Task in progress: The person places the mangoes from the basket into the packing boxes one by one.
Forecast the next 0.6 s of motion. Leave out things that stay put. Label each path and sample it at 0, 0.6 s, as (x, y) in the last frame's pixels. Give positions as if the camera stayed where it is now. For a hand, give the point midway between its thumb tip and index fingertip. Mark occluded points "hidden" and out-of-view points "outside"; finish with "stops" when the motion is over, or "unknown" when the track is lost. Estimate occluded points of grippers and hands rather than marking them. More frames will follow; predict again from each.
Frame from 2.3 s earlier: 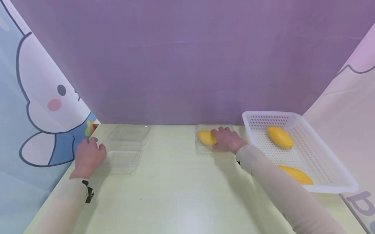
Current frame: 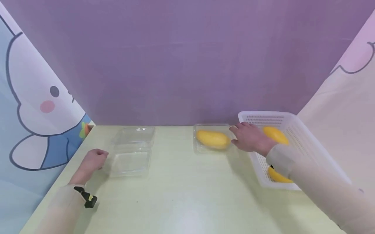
clear plastic clamshell box: (132, 151) (142, 151)
left hand: (103, 154) (114, 154)
right hand: (230, 136) (243, 133)

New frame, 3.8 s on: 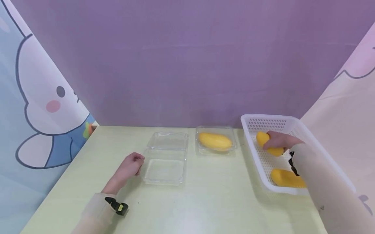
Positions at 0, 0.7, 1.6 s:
yellow mango: (270, 144) (266, 135) (264, 123)
right hand: (262, 145) (259, 134) (256, 121)

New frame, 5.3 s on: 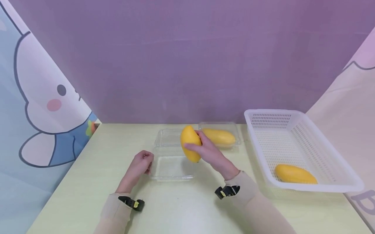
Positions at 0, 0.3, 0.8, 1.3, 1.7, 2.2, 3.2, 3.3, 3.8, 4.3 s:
yellow mango: (191, 144) (185, 146) (175, 154) (172, 161) stops
right hand: (186, 138) (179, 142) (168, 150) (165, 159) (164, 161) (164, 162) (164, 160) (164, 160) (170, 161) (171, 158)

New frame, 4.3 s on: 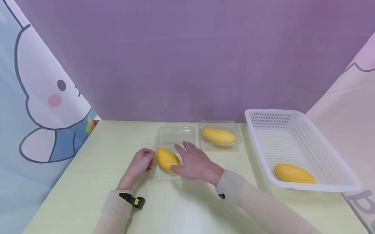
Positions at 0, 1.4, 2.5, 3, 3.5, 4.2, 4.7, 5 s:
right hand: (171, 156) (210, 147) (261, 146) (273, 153) (278, 161) (279, 172) (277, 168) (278, 164)

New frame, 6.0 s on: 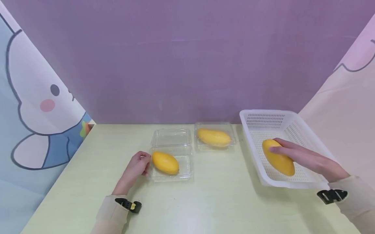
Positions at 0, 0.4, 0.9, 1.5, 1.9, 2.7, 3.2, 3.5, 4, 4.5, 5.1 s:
yellow mango: (278, 157) (269, 154) (249, 147) (230, 140) (220, 139) (204, 142) (192, 145) (187, 148) (182, 155) (180, 159) (180, 161)
right hand: (270, 146) (261, 144) (241, 139) (223, 133) (213, 131) (197, 132) (186, 139) (181, 141) (174, 148) (171, 152) (172, 152)

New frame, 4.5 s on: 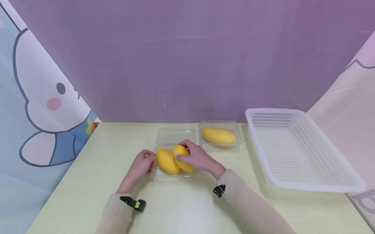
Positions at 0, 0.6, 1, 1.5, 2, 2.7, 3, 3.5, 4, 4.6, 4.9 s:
clear plastic clamshell box: (176, 153) (176, 154) (176, 153) (176, 153) (174, 153) (171, 154) (171, 154) (171, 153) (171, 150) stops
right hand: (175, 152) (176, 151) (176, 153) (177, 154) (181, 142) (183, 142) (185, 144) (186, 142) (186, 139) (188, 132) (189, 130)

